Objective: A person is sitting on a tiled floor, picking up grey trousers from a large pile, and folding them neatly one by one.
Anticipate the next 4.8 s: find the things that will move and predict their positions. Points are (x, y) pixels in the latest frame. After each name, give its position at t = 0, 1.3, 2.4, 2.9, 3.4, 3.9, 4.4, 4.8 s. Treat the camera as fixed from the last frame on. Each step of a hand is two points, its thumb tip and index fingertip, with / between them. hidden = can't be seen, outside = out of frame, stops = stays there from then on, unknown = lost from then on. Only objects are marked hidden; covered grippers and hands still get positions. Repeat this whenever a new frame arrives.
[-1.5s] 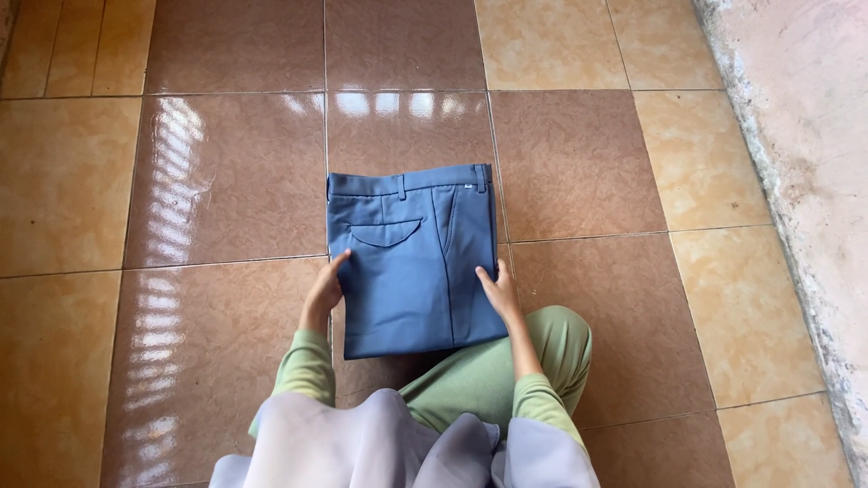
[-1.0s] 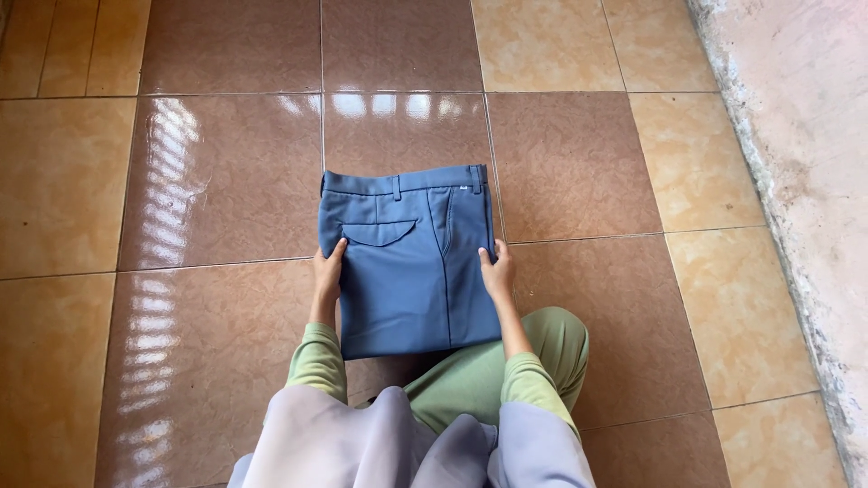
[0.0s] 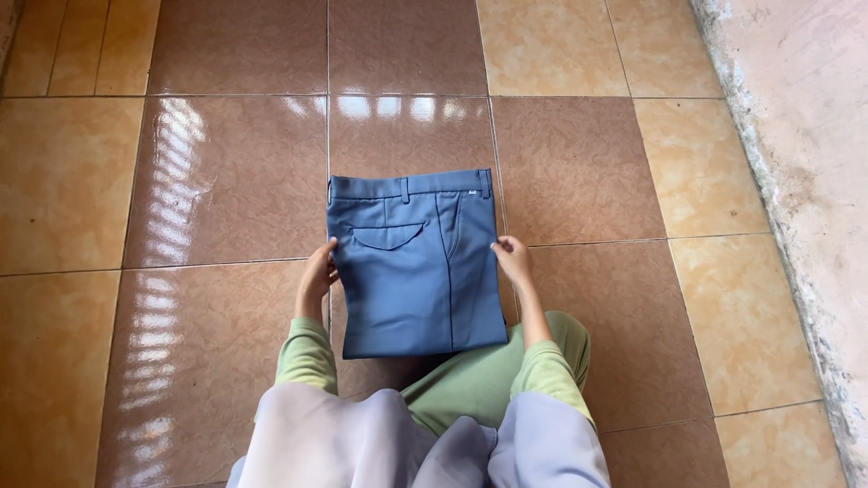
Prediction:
left hand: (338, 238)/(340, 245) (419, 261)/(398, 234) (557, 280)/(557, 233) (650, 359)/(668, 313) outside/(763, 458) outside outside outside
right hand: (492, 244)/(497, 239) (430, 263)/(444, 231) (573, 283)/(609, 258) (699, 392)/(752, 389) outside outside outside outside

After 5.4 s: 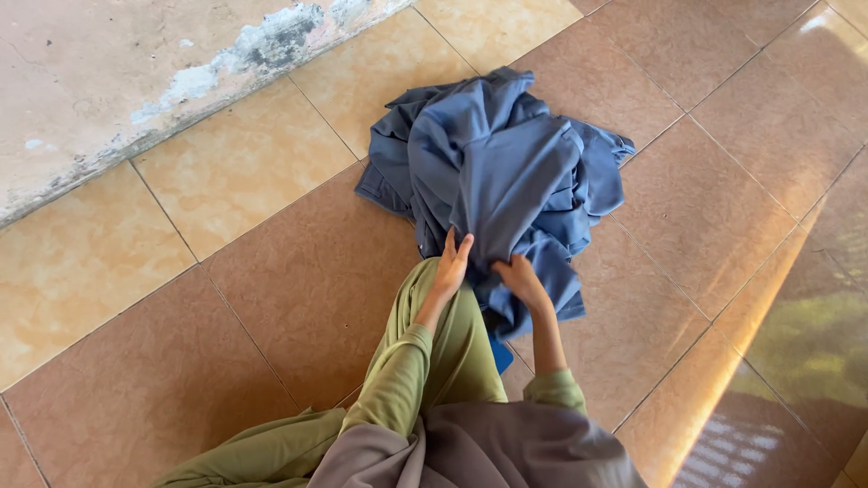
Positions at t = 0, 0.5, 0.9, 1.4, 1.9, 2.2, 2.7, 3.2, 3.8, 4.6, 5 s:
grey-blue trousers: (495, 183) (477, 216) (471, 222) (486, 218) (419, 192) (337, 201) (239, 272) (283, 318) (276, 321) (312, 314) (308, 319)
left hand: (473, 234)/(451, 228) (461, 247)/(471, 231) (511, 287)/(520, 269) (465, 253)/(457, 223) (381, 250)/(366, 233) (291, 282)/(270, 271) (187, 345)/(176, 332) (226, 384)/(216, 396) (201, 346)/(176, 376) (319, 338)/(294, 360) (253, 329)/(203, 340)
right hand: (493, 268)/(500, 273) (530, 254)/(553, 236) (514, 222)/(513, 215) (504, 235)/(503, 216) (518, 272)/(514, 240) (366, 246)/(360, 209) (261, 306)/(240, 266) (327, 304)/(329, 297) (306, 306)/(301, 311) (301, 296)/(293, 310) (321, 276)/(311, 285)

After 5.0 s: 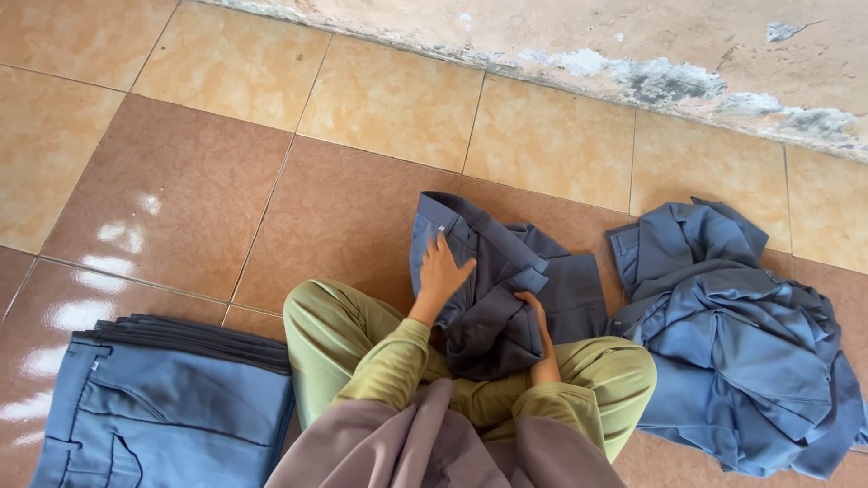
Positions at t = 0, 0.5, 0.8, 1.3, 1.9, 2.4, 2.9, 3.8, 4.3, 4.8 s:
grey-blue trousers: (491, 287) (482, 286) (480, 285) (482, 280) (480, 283) (492, 283) (465, 263) (502, 237) (455, 248) (453, 247)
left hand: (474, 262)/(438, 234) (423, 260)/(412, 253) (424, 250)/(409, 247) (392, 229)/(394, 228) (423, 212)/(425, 226) (439, 224)/(428, 219) (370, 178)/(363, 189) (363, 186)/(359, 187) (378, 191)/(372, 189) (379, 194)/(372, 189)
right hand: (565, 280)/(541, 276) (534, 275)/(518, 270) (530, 277)/(516, 273) (523, 244)/(563, 250) (493, 218)/(499, 230) (437, 252)/(438, 220) (486, 296)/(479, 292) (609, 199)/(648, 189) (463, 303)/(461, 301) (456, 295)/(455, 289)

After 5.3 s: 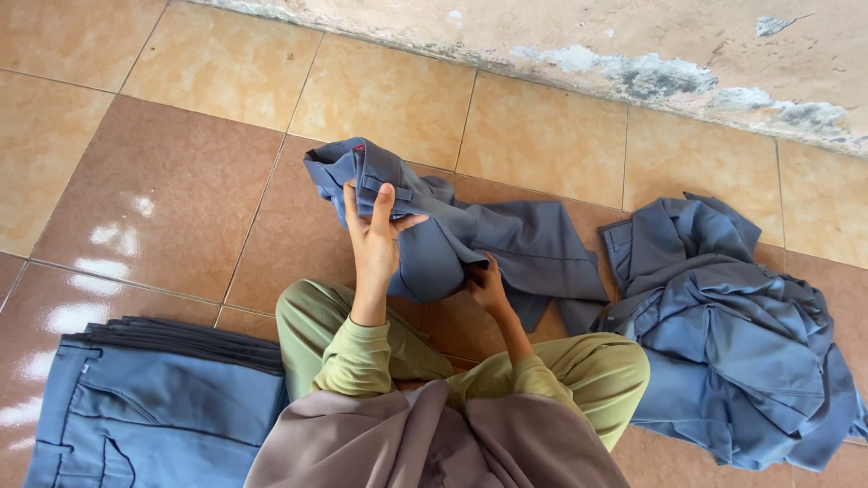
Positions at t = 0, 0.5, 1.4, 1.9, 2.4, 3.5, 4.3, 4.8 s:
grey-blue trousers: (458, 241) (482, 241) (472, 241) (473, 240) (474, 217) (471, 225) (458, 226) (456, 245)
left hand: (382, 188)/(374, 184) (335, 173)/(331, 173) (465, 302)/(467, 272) (440, 232)/(450, 220) (435, 209)/(449, 194) (352, 183)/(369, 171) (342, 185)/(346, 164) (333, 203)/(335, 188)
right hand: (466, 282)/(462, 267) (602, 242)/(605, 244) (522, 285)/(520, 277) (511, 278)/(512, 266) (546, 268)/(553, 259) (639, 263)/(644, 246) (631, 269)/(625, 255) (600, 271)/(608, 271)

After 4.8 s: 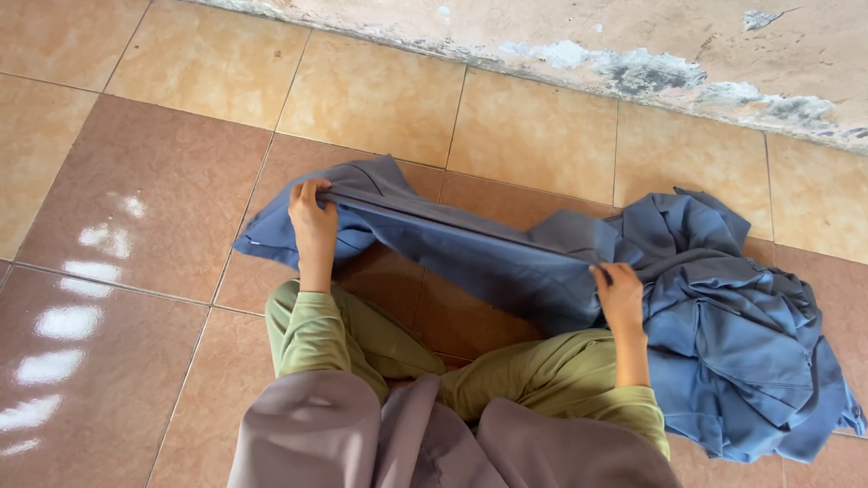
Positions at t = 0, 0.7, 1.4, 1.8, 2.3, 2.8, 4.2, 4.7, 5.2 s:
grey-blue trousers: (448, 241) (465, 231) (451, 160) (439, 222) (429, 223) (381, 216) (383, 218) (402, 230) (384, 222)
left hand: (323, 200)/(325, 185) (353, 212)/(346, 214) (266, 180)/(253, 192) (362, 249)/(356, 230) (401, 269)/(400, 237) (331, 253)/(311, 225) (398, 277)/(398, 258) (414, 296)/(418, 269) (463, 259)/(460, 258)
right hand: (592, 266)/(600, 266) (644, 263)/(641, 259) (638, 257)/(636, 240) (554, 300)/(555, 287) (554, 303)/(566, 275) (539, 300)/(544, 281) (565, 274)/(573, 277) (629, 281)/(630, 270) (524, 275)/(529, 260)

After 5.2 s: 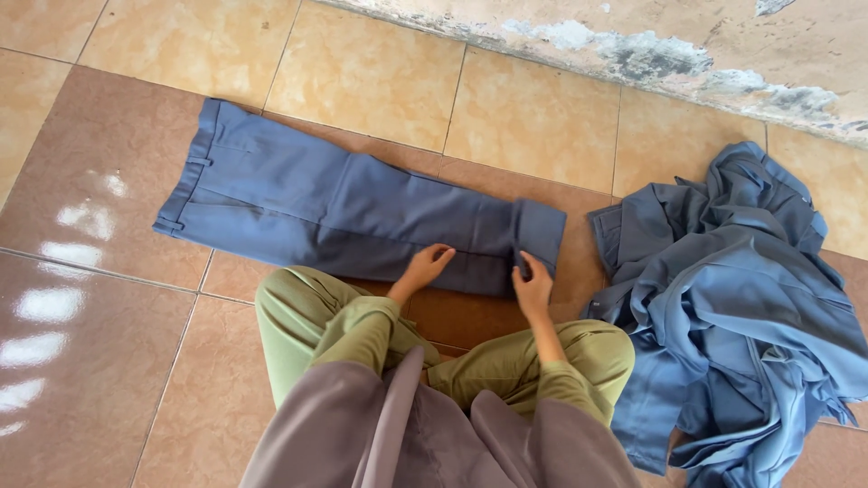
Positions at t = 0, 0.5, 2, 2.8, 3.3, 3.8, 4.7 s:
grey-blue trousers: (373, 210) (357, 211) (396, 217) (442, 226) (441, 223) (433, 225) (397, 220)
left hand: (454, 249)/(451, 248) (459, 246)/(449, 230) (381, 254)/(370, 219) (386, 251)/(365, 219) (393, 249)/(388, 229) (489, 256)/(475, 248) (316, 220)/(296, 200)
right hand: (516, 267)/(522, 251) (476, 276)/(486, 262) (551, 254)/(555, 252) (533, 260)/(550, 243) (513, 277)/(521, 272) (477, 278)/(477, 270) (467, 300)/(461, 261)

